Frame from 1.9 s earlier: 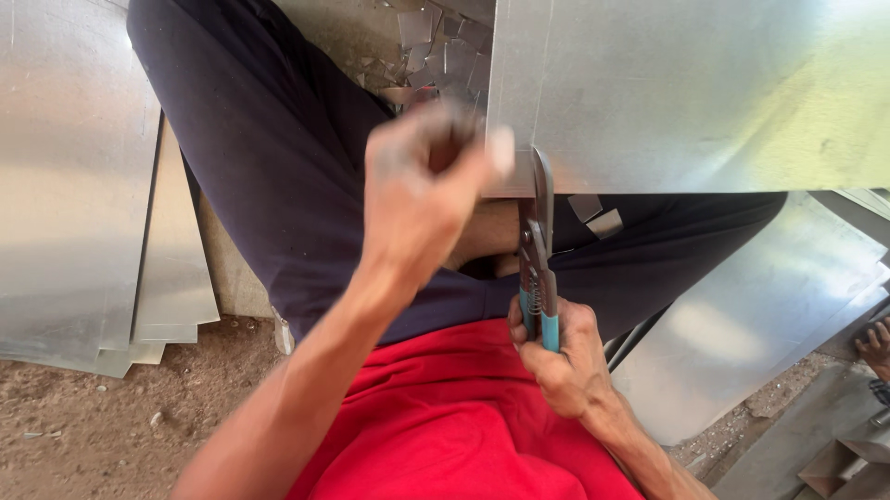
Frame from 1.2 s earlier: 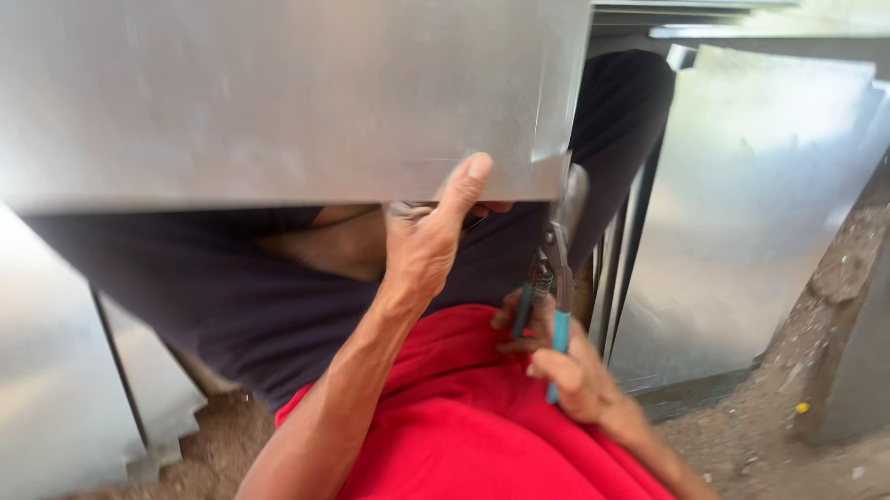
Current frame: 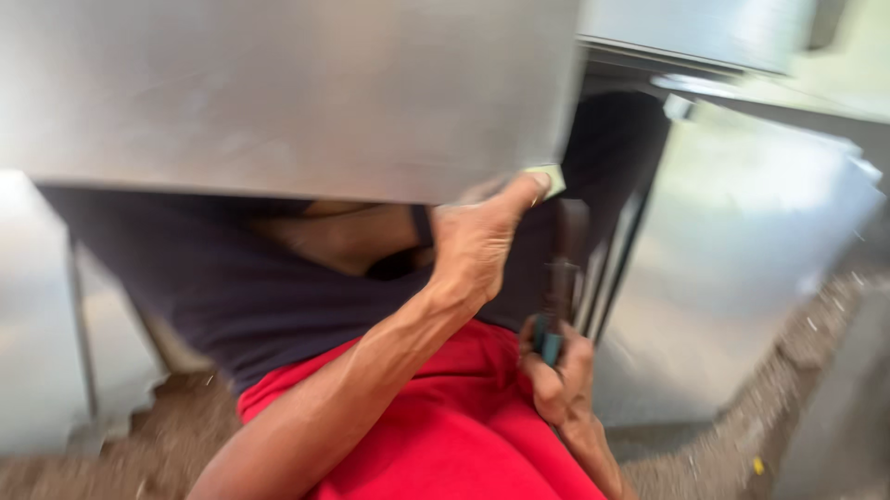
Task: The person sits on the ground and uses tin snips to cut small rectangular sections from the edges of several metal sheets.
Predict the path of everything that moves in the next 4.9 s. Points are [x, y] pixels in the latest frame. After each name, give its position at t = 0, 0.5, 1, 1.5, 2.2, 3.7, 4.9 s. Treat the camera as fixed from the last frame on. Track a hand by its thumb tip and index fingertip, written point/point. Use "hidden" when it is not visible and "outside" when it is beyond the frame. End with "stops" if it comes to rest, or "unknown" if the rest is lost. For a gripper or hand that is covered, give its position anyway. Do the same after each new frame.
tin snips with teal handles: [559, 292] [535, 248] [417, 245] [428, 236] [525, 257] [594, 254] [431, 247]
large silver metal sheet: [285, 90] [318, 79] [429, 46] [406, 63] [304, 51] [339, 67] outside
left hand: [542, 165]/[532, 146] [78, 198]/[103, 183] [310, 182]/[321, 166] [297, 167]/[314, 184] [377, 122]/[421, 141] [579, 201]/[567, 177] [269, 139]/[280, 124]
right hand: [531, 346]/[526, 331] [519, 328]/[506, 318] [426, 351]/[399, 278] [442, 323]/[430, 312] [557, 334]/[512, 311] [573, 311]/[569, 301] [434, 348]/[404, 291]

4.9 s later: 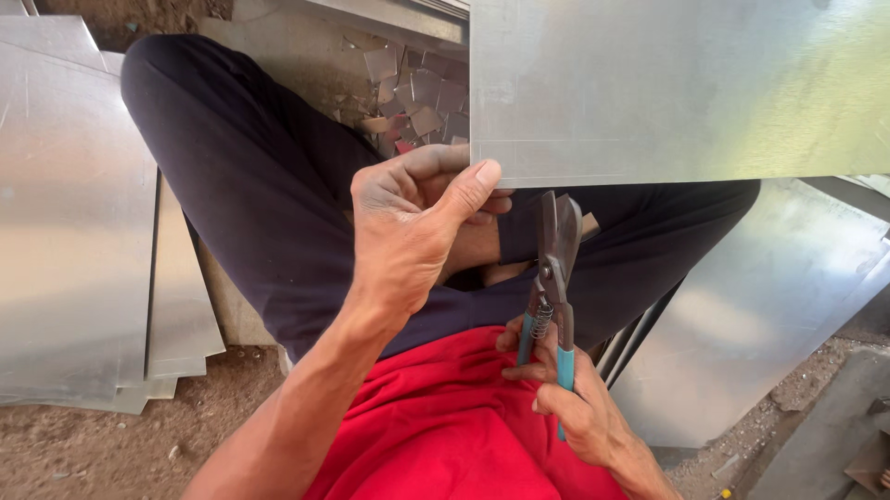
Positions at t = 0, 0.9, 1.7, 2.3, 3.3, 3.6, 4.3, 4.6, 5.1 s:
tin snips with teal handles: [553, 294] [559, 267] [702, 354] [690, 316] [697, 320] [658, 317] [556, 280] [566, 283] [623, 339]
large silver metal sheet: [681, 86] [711, 101] [579, 128] [591, 164] [557, 146] [533, 134] [674, 138] [662, 139] [668, 146]
left hand: [489, 175]/[491, 159] [531, 178]/[526, 178] [646, 265]/[642, 261] [700, 243]/[694, 226] [695, 272]/[686, 256] [238, 159]/[271, 152] [517, 211]/[522, 203] [522, 217]/[526, 214] [570, 169]/[576, 186]
right hand: [546, 396]/[509, 327] [549, 355]/[544, 351] [660, 430]/[625, 370] [649, 391]/[626, 323] [665, 373]/[662, 362] [626, 374]/[608, 364] [569, 387]/[525, 312] [571, 371]/[556, 353] [629, 424]/[588, 391]

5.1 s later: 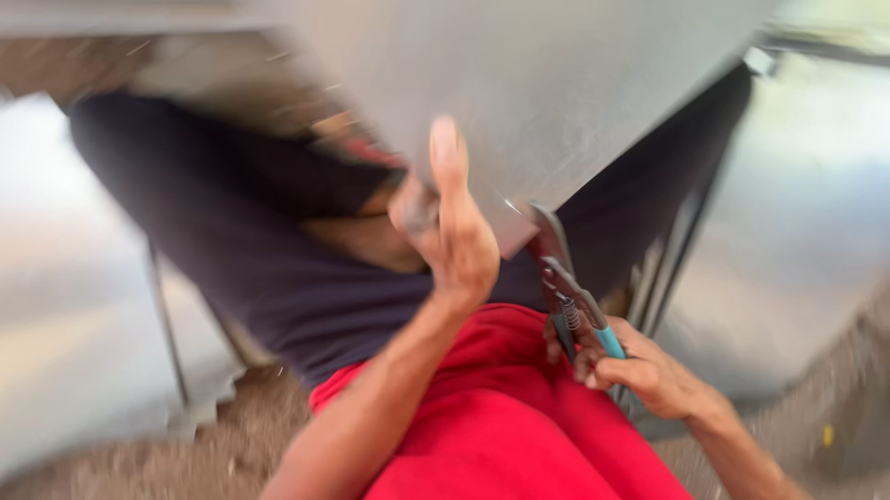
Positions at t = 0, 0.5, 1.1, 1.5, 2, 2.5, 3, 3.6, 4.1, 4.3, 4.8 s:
tin snips with teal handles: [566, 292] [631, 263] [624, 264] [591, 305] [603, 304] [603, 304] [603, 304] [603, 304] [577, 334] [586, 342] [595, 346]
large silver metal sheet: [515, 83] [485, 76] [499, 68] [413, 64] outside [769, 191] [829, 300] stops
left hand: [445, 131]/[466, 147] [631, 177]/[628, 169] [597, 196]/[590, 188] [653, 211]/[623, 183] [130, 93]/[147, 79] [721, 228]/[690, 247] [683, 200]/[693, 163] [463, 80]/[457, 33] [538, 231]/[542, 219] [547, 232]/[573, 222] [559, 225]/[560, 224]
right hand: [594, 376]/[554, 350] [590, 351]/[572, 281] [634, 327]/[642, 310] [586, 337]/[598, 310] [627, 183]/[615, 189] [640, 404]/[634, 400] [703, 384]/[707, 378] [611, 203]/[639, 155] [591, 373]/[604, 323] [597, 386]/[607, 336] [601, 378]/[609, 331]

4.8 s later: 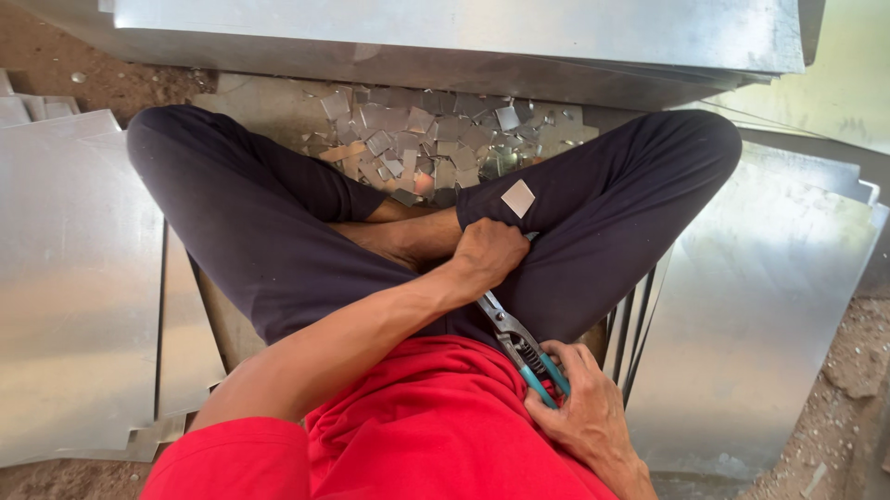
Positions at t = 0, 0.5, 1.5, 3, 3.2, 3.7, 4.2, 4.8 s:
tin snips with teal handles: [520, 347] [520, 308] [516, 316] [458, 207] [452, 229] [486, 237] [437, 228] [450, 232]
large silver metal sheet: [466, 25] [466, 25] [466, 25] [466, 25] [466, 25] outside [455, 16] [435, 21]
left hand: [506, 250]/[508, 250] [461, 190]/[466, 191] [477, 281]/[506, 321] [416, 143]/[404, 130] [42, 43]/[116, 70] [366, 167]/[381, 177] [368, 159]/[379, 158] [355, 134]/[359, 146]
right hand: [535, 390]/[545, 345] [530, 367]/[530, 324] [522, 287]/[522, 284] [472, 295]/[458, 271] [497, 320]/[466, 296] [492, 316]/[474, 311] [467, 338]/[442, 279] [473, 317]/[469, 312]

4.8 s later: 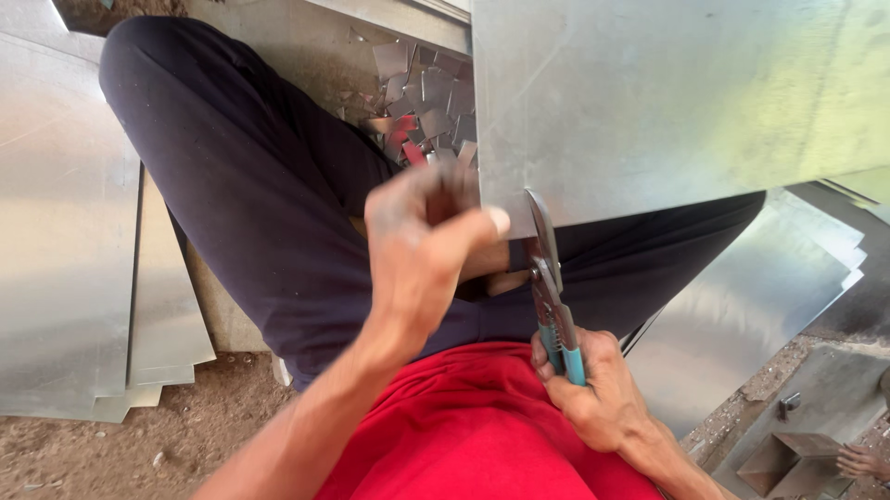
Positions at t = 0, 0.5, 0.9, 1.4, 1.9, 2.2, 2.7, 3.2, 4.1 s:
tin snips with teal handles: [552, 292] [584, 352] [648, 360] [626, 322] [642, 342] [615, 337] [602, 337] [636, 328] [604, 322]
large silver metal sheet: [681, 100] [702, 133] [595, 145] [625, 161] [593, 136] [616, 145] [614, 119] [838, 180] [777, 206]
left hand: [496, 192]/[491, 201] [506, 187]/[511, 236] [665, 265]/[656, 256] [673, 262]/[667, 251] [696, 255]/[685, 247] [627, 264]/[602, 249] [585, 236]/[566, 192] [673, 240]/[662, 224] [602, 268]/[603, 255]
right hand: [555, 379]/[550, 371] [630, 441]/[596, 408] [608, 427]/[588, 357] [596, 400]/[578, 345] [640, 399]/[634, 387] [617, 397]/[611, 387] [600, 393]/[600, 377] [607, 391]/[588, 377] [606, 407]/[585, 380]

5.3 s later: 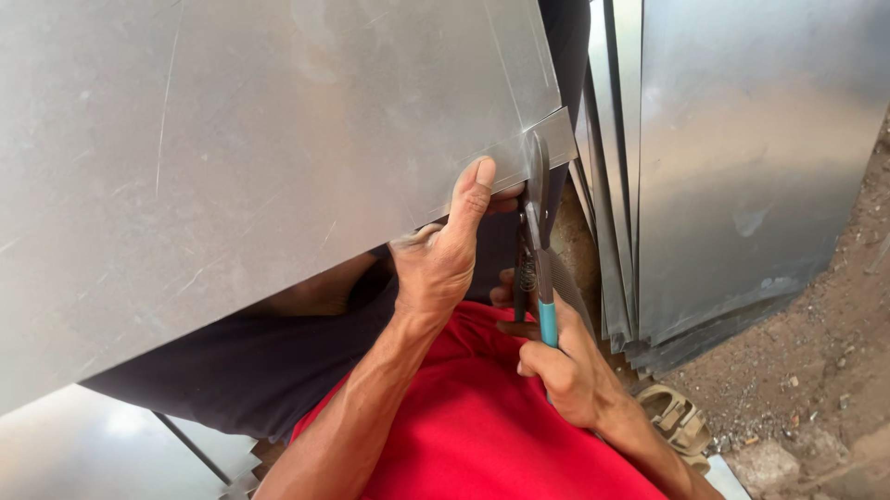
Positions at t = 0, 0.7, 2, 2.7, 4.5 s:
tin snips with teal handles: [535, 247] [581, 260] [372, 283] [400, 263] [511, 248]
large silver metal sheet: [257, 146] [233, 128] [227, 113] [263, 95] [168, 162]
left hand: [486, 178]/[487, 160] [564, 118]/[542, 126] [212, 283]/[227, 263] [110, 143]/[187, 211] [211, 242]/[227, 215]
right hand: [530, 349]/[504, 287] [578, 320]/[575, 308] [418, 395]/[376, 323] [446, 348]/[443, 345] [535, 303]/[532, 297]

